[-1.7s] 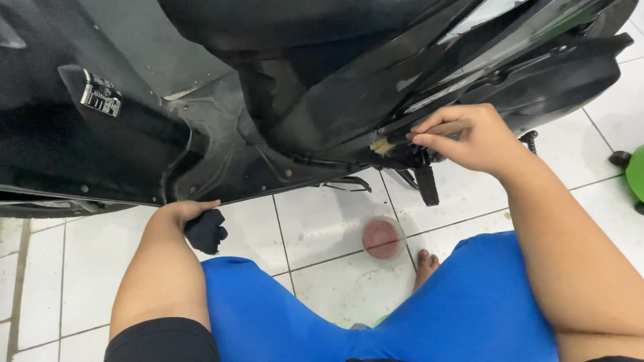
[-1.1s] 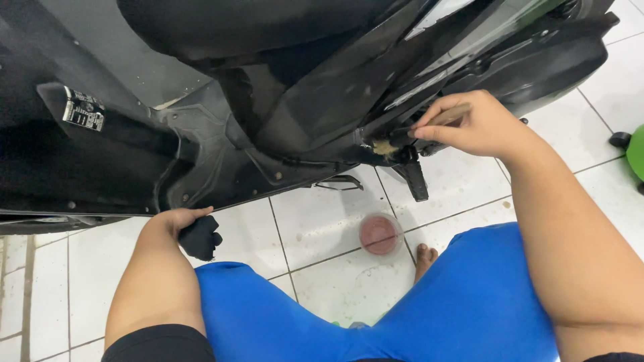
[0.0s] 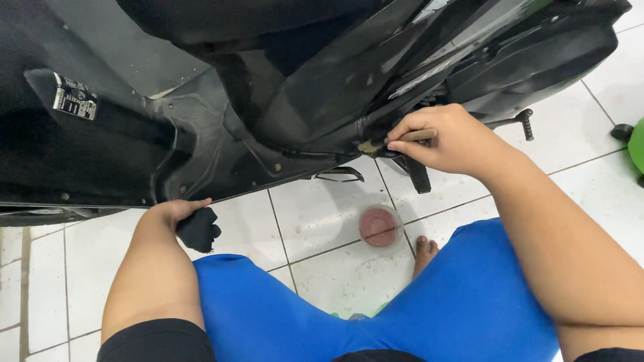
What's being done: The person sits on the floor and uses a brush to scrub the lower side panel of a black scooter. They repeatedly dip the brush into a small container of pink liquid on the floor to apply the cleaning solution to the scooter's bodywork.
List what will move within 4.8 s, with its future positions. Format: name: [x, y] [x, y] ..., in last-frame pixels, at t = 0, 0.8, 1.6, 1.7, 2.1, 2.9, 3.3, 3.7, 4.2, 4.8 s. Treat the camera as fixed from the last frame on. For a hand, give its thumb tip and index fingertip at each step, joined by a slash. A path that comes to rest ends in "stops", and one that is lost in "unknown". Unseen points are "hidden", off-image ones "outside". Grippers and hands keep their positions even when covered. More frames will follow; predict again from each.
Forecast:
wooden-handled paintbrush: [399, 141] [363, 150] [339, 164] [336, 169] [333, 169] [323, 168] [314, 146] [317, 150] [306, 126] [320, 117]
right hand: [392, 143]/[386, 140] [360, 156]/[355, 152] [337, 168]/[334, 166] [335, 173]/[334, 173] [333, 181]/[338, 184] [323, 179]/[329, 182] [321, 156]/[314, 158] [320, 159]/[315, 159] [310, 139]/[303, 137] [319, 124]/[314, 125]

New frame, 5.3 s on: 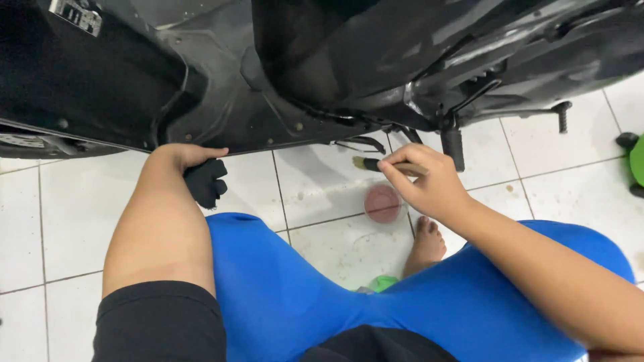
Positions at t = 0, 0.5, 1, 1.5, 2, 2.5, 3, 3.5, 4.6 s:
wooden-handled paintbrush: [388, 167] [388, 200] [401, 199] [394, 199] [402, 196] [396, 195] [406, 196] stops
left hand: [247, 157]/[221, 162] [229, 133]/[196, 150] [215, 142]/[215, 175] [218, 142]/[219, 175] [218, 142]/[218, 171] [220, 142]/[221, 175] [218, 142]/[218, 173] [219, 140]/[222, 178] [221, 139]/[223, 179]
right hand: [381, 162]/[384, 166] [384, 198]/[390, 195] [399, 191]/[409, 193] [387, 193]/[400, 194] [407, 191]/[412, 187] [398, 194]/[403, 189] [410, 192]/[418, 187] stops

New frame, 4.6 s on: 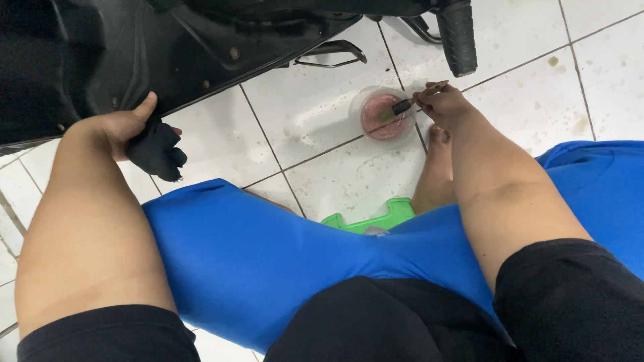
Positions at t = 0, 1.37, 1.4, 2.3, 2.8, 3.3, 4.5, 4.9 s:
wooden-handled paintbrush: [412, 102] [411, 103] [411, 103] [413, 101] [413, 98] [413, 100] [388, 106] [387, 105]
left hand: [154, 91]/[181, 138] [154, 92]/[181, 138] [153, 92]/[181, 138] [154, 92]/[181, 139] [153, 92]/[178, 135] [154, 93]/[176, 131] [160, 97]/[144, 118] [160, 97]/[152, 128]
right hand: [421, 95]/[426, 87] [420, 97]/[425, 89] [420, 96]/[425, 89] [420, 95]/[423, 89] [422, 93]/[423, 88] [420, 95]/[420, 91] [394, 105]/[388, 103] [387, 102]/[387, 100]

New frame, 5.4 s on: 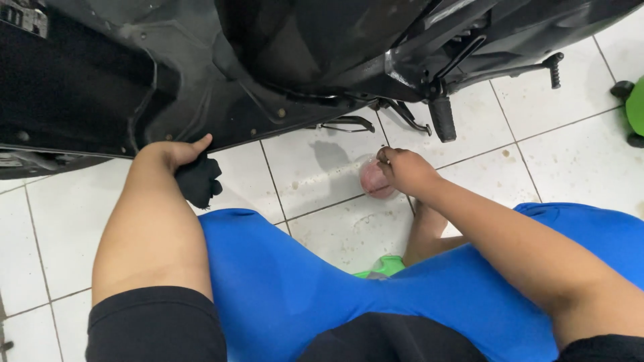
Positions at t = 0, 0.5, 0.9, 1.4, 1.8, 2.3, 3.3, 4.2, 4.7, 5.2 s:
wooden-handled paintbrush: [383, 160] [418, 95] [451, 2] [412, 7] outside [380, 8] [366, 16] [331, 15] [319, 39] [306, 40]
black cloth: [198, 180] [201, 179] [194, 171] [158, 188] [149, 194] [175, 167] hidden hidden [209, 193] [116, 178]
left hand: [225, 126]/[189, 148] [216, 127]/[186, 139] [204, 124]/[171, 130] [188, 131]/[180, 156] [164, 145]/[151, 166] [187, 124]/[169, 134] unknown
right hand: [385, 164]/[385, 160] [417, 86]/[418, 84] outside [399, 4]/[406, 1] [394, 6]/[395, 4] [372, 14]/[368, 9] [357, 26]/[351, 17] [324, 31]/[317, 23] [314, 50]/[308, 40] [303, 46]/[295, 40]

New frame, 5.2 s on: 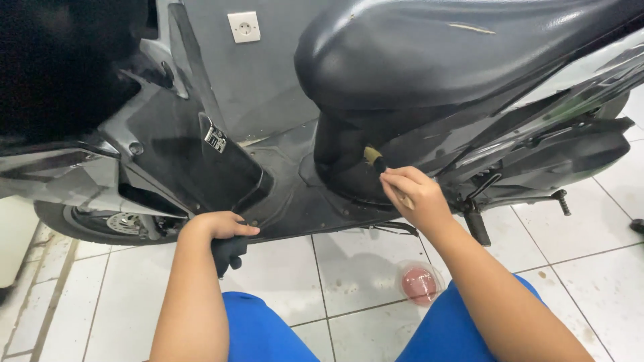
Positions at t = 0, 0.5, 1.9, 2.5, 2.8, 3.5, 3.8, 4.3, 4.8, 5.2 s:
wooden-handled paintbrush: [388, 176] [374, 166] [395, 183] [411, 193] [412, 189] [408, 189] [393, 186] [395, 192] [374, 197] [372, 195]
black cloth: [228, 254] [234, 251] [231, 256] [232, 253] [233, 254] [237, 255] [227, 263] [211, 264] [216, 264] [230, 256]
left hand: [264, 233]/[250, 234] [264, 232]/[245, 231] [267, 231]/[248, 232] [266, 225]/[246, 226] [267, 228]/[248, 229] [267, 227]/[248, 228] [261, 239]/[231, 243] [226, 215]/[198, 232] [245, 221]/[223, 244] [257, 259]/[252, 230]
right hand: [385, 179]/[382, 176] [373, 173]/[370, 169] [395, 185]/[391, 182] [409, 195]/[405, 192] [407, 195]/[404, 191] [401, 195]/[399, 193] [388, 192]/[387, 191] [390, 196]/[388, 195] [375, 203]/[372, 201] [372, 202]/[370, 199]

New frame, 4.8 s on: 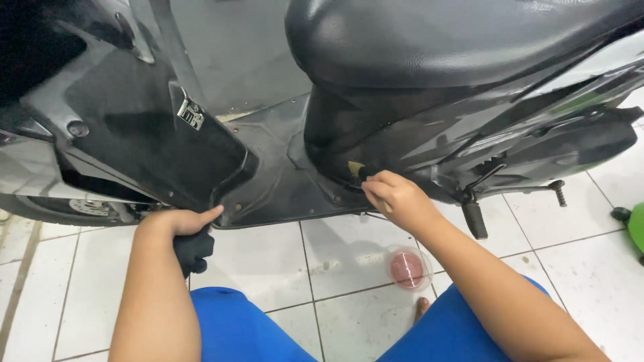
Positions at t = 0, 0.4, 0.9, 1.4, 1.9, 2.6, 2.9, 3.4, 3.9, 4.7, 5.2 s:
wooden-handled paintbrush: [369, 182] [367, 180] [371, 173] [363, 185] [348, 183] [347, 185] [352, 184] [340, 182] [338, 180] [336, 181] [349, 165]
black cloth: [193, 250] [209, 242] stops
left hand: [225, 204]/[201, 227] [239, 246]/[234, 212] [239, 237]/[231, 209] stops
right hand: [370, 188]/[367, 186] [367, 186]/[364, 184] [366, 179]/[365, 176] [359, 187]/[362, 187] [347, 189]/[349, 188] [348, 189]/[349, 187] [349, 188]/[350, 187] [341, 188]/[342, 187] [337, 185]/[335, 182] [336, 187]/[337, 189] [343, 167]/[351, 171]

